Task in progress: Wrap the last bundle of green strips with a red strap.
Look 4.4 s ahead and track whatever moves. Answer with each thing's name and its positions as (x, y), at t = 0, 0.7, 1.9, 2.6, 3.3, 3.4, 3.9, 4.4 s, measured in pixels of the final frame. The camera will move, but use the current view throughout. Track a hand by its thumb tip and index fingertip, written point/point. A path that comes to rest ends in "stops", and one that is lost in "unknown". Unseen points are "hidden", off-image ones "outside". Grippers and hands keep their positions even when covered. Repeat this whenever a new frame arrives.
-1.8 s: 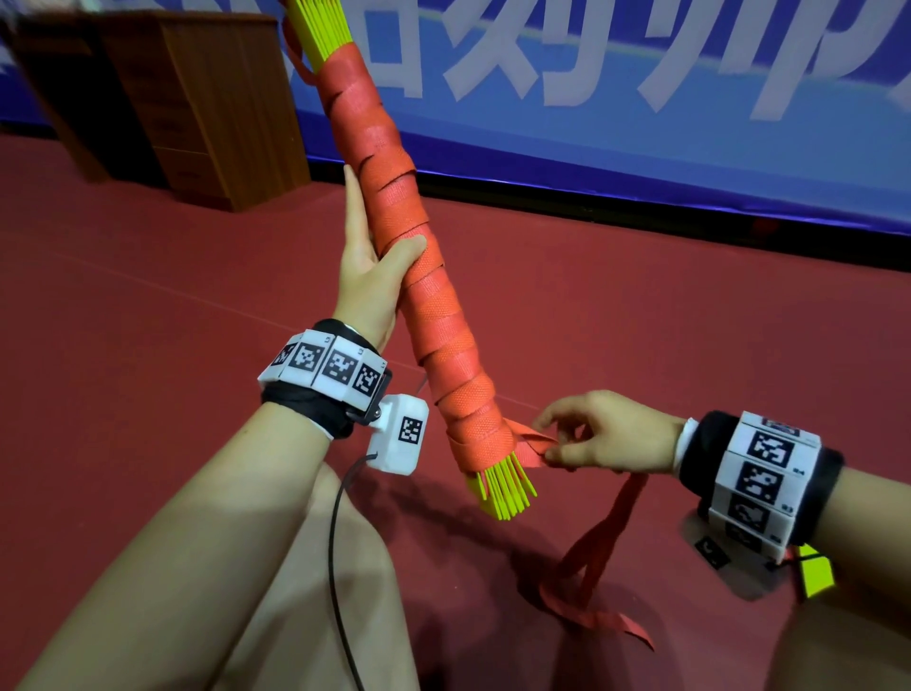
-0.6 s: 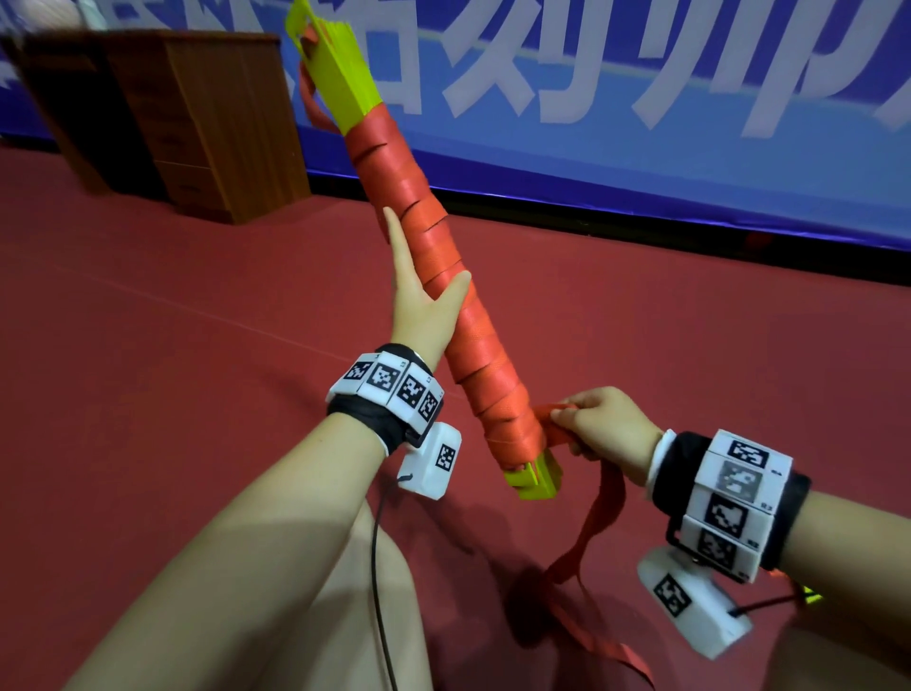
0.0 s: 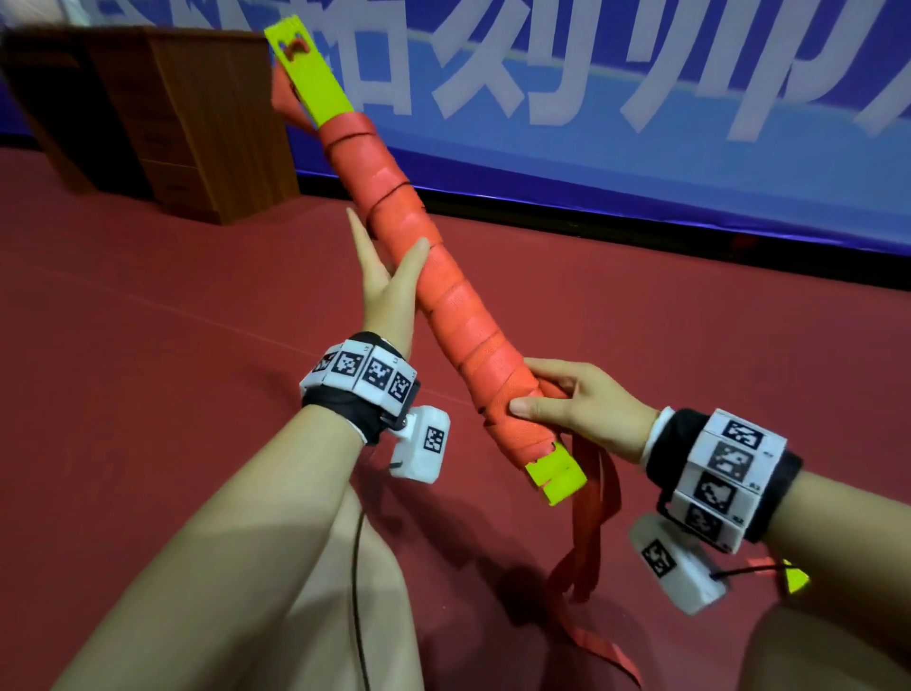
thick bundle of green strips with red strap: (433, 271) (432, 265) (447, 278) (445, 260) (440, 253) (435, 251) (410, 252) (401, 253)
left hand: (428, 245)/(350, 218) (456, 262)/(368, 188) (476, 266)/(423, 213) (470, 273)/(403, 205) (464, 261)/(392, 192) (459, 257)/(385, 192) (430, 247)/(351, 195) (433, 250)/(341, 208)
right hand: (510, 411)/(494, 373) (522, 410)/(544, 410) (508, 446)/(507, 447) (531, 446)/(527, 464) (501, 448)/(511, 451) (505, 447)/(513, 443) (520, 435)/(521, 424) (519, 412)/(531, 410)

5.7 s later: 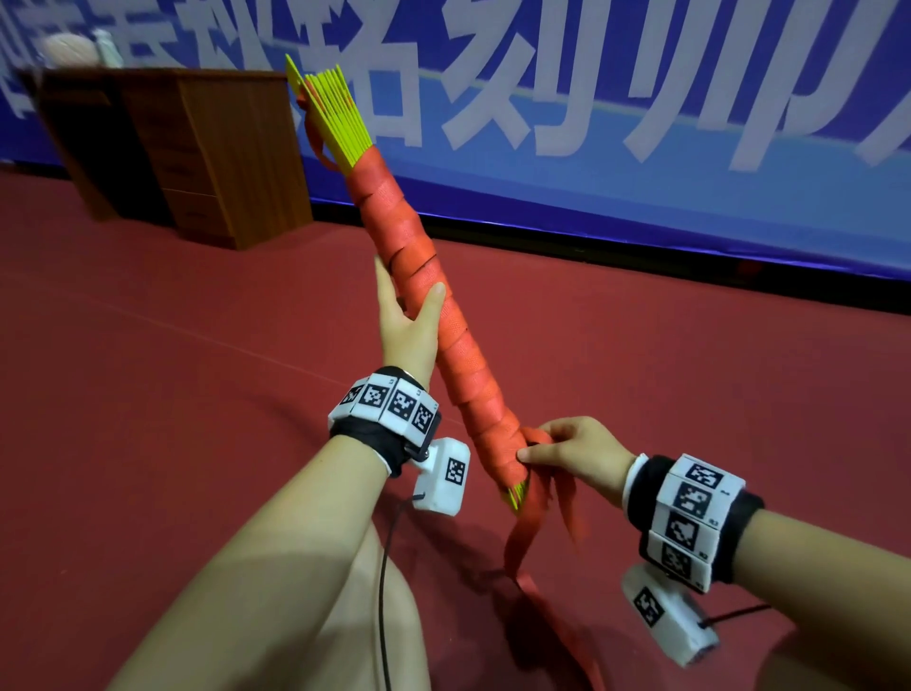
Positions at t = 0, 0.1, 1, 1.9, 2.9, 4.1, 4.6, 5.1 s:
thick bundle of green strips with red strap: (430, 296) (435, 301) (454, 301) (467, 315) (452, 312) (464, 314) (418, 314) (446, 305)
left hand: (445, 287)/(386, 249) (450, 288)/(381, 250) (460, 291)/(446, 275) (477, 300)/(392, 262) (474, 290)/(375, 248) (473, 291)/(430, 256) (425, 280)/(363, 278) (446, 283)/(431, 270)
right hand: (518, 460)/(526, 459) (526, 466)/(530, 460) (522, 473)/(537, 457) (485, 460)/(502, 443) (508, 469)/(533, 429) (502, 469)/(518, 443) (509, 426)/(509, 404) (509, 440)/(518, 422)

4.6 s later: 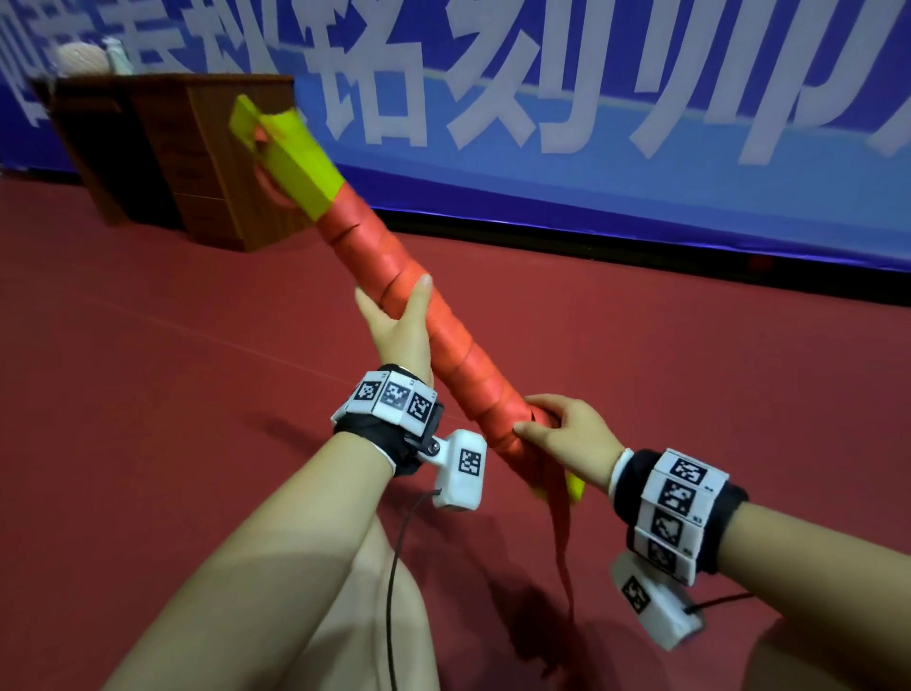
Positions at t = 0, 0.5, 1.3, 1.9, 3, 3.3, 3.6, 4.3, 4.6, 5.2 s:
thick bundle of green strips with red strap: (424, 313) (452, 304) (440, 316) (434, 310) (438, 284) (440, 293) (442, 301) (425, 298) (407, 302) (446, 302)
left hand: (431, 279)/(369, 278) (452, 282)/(436, 269) (416, 287)/(369, 287) (432, 272)/(389, 293) (457, 283)/(383, 233) (456, 283)/(379, 235) (464, 283)/(379, 258) (432, 282)/(396, 273) (417, 280)/(357, 275) (455, 279)/(385, 251)
right hand: (516, 424)/(516, 402) (516, 438)/(526, 420) (486, 444)/(507, 399) (519, 403)/(530, 389) (533, 486)/(520, 453) (554, 449)/(548, 467) (558, 423)/(557, 437) (536, 409)/(546, 376) (529, 391)/(540, 364) (520, 425)/(514, 415)

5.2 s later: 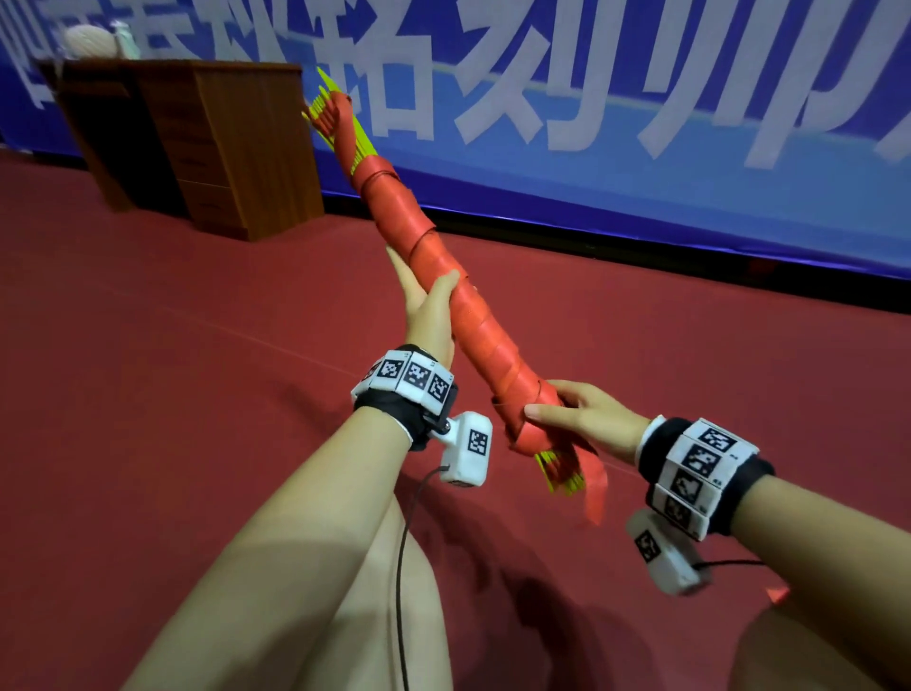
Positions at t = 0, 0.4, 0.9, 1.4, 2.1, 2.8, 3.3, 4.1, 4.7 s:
thick bundle of green strips with red strap: (453, 292) (471, 292) (486, 289) (469, 296) (490, 295) (533, 297) (571, 278) (749, 400) (737, 557)
thin bundle of green strips with red strap: hidden hidden hidden hidden (842, 620) (842, 620) (842, 620) (842, 620) outside
left hand: (462, 270)/(393, 240) (492, 273)/(406, 255) (494, 272)/(417, 240) (466, 275)/(407, 235) (492, 281)/(429, 239) (504, 272)/(458, 248) (573, 286)/(543, 257) (757, 407)/(730, 371) (741, 566)/(716, 525)
right hand: (521, 414)/(515, 405) (521, 437)/(539, 393) (562, 391)/(563, 382) (561, 407)/(550, 377) (596, 370)/(561, 364) (567, 356)/(566, 322) (621, 301)/(595, 278) outside outside

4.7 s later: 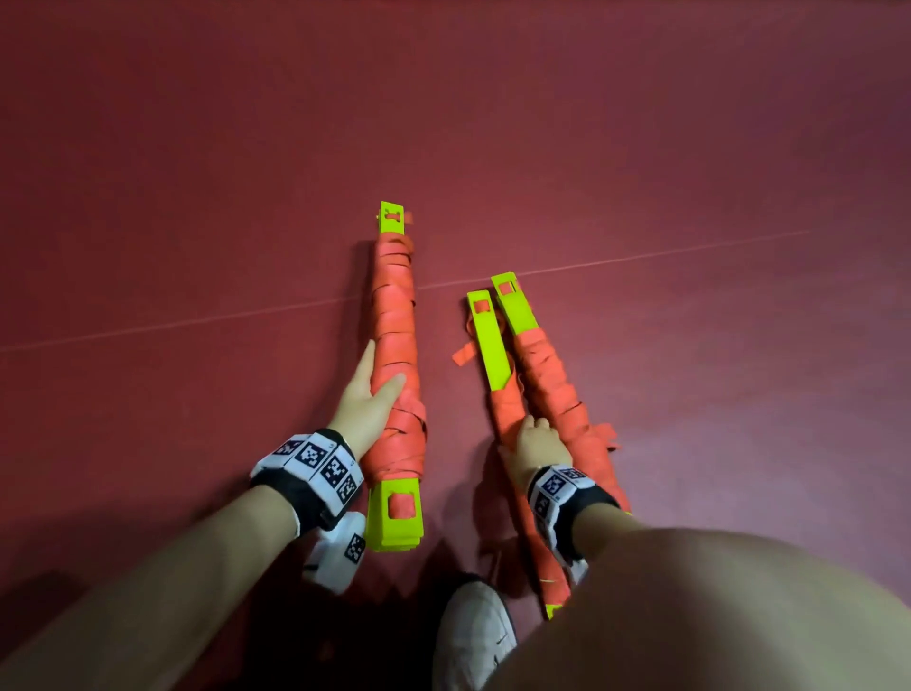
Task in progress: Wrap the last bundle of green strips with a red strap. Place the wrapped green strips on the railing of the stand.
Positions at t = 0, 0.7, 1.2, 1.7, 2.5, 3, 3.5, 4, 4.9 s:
thick bundle of green strips with red strap: (396, 363) (374, 394) (259, 358) (255, 423) (161, 275) hidden hidden hidden hidden
thin bundle of green strips with red strap: (512, 427) (490, 425) (373, 369) (382, 402) (292, 238) hidden hidden hidden hidden
left hand: (397, 375)/(371, 338) (374, 403)/(349, 370) (260, 369)/(230, 332) (256, 435)/(226, 406) (157, 278)/(132, 244) unknown
right hand: (499, 443)/(528, 429) (498, 432)/(517, 398) (397, 352)/(421, 320) (387, 434)/(432, 395) (335, 257)/(365, 227) outside unknown

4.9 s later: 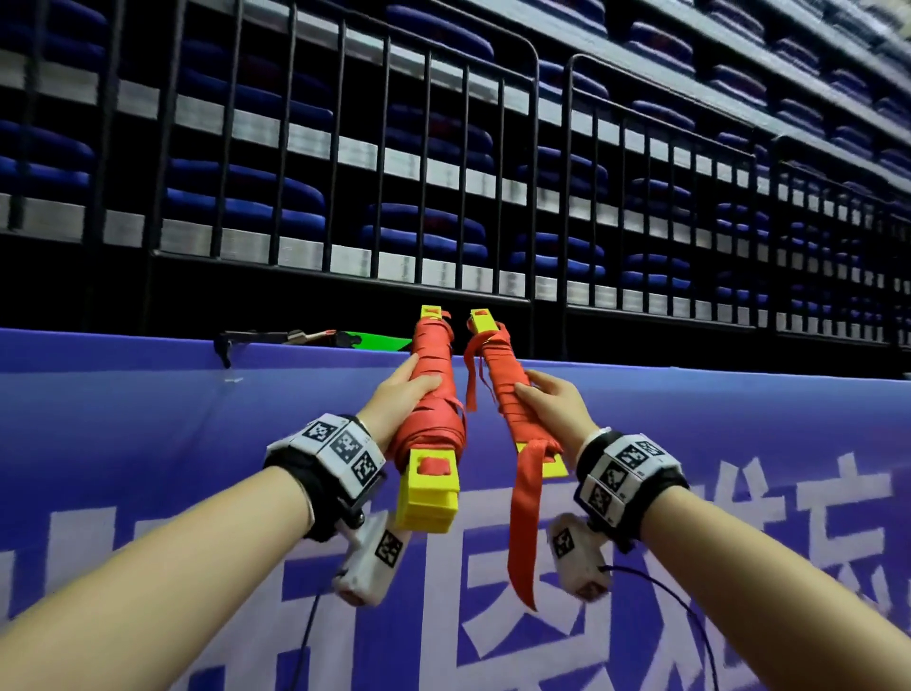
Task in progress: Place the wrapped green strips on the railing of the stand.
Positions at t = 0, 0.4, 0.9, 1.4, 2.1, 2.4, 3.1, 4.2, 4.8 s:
thick bundle of green strips with red strap: (433, 399) (455, 376) (457, 358) (469, 346) (490, 343) (466, 341) (450, 345) (446, 341) (438, 345)
thin bundle of green strips with red strap: (511, 388) (504, 359) (488, 352) (486, 352) (489, 351) (481, 351) (474, 351) (462, 352) (453, 349)
left hand: (444, 376)/(429, 353) (457, 365)/(446, 346) (458, 346)/(463, 340) (457, 335)/(469, 343) (501, 332)/(493, 342) (475, 332)/(464, 335) (445, 361)/(439, 344) (444, 345)/(445, 332) (435, 346)/(440, 334)
right hand: (516, 390)/(507, 383) (508, 362)/(502, 363) (493, 354)/(494, 355) (482, 336)/(486, 346) (494, 343)/(485, 349) (483, 344)/(476, 349) (480, 347)/(473, 347) (458, 344)/(456, 340) (454, 340)/(445, 338)

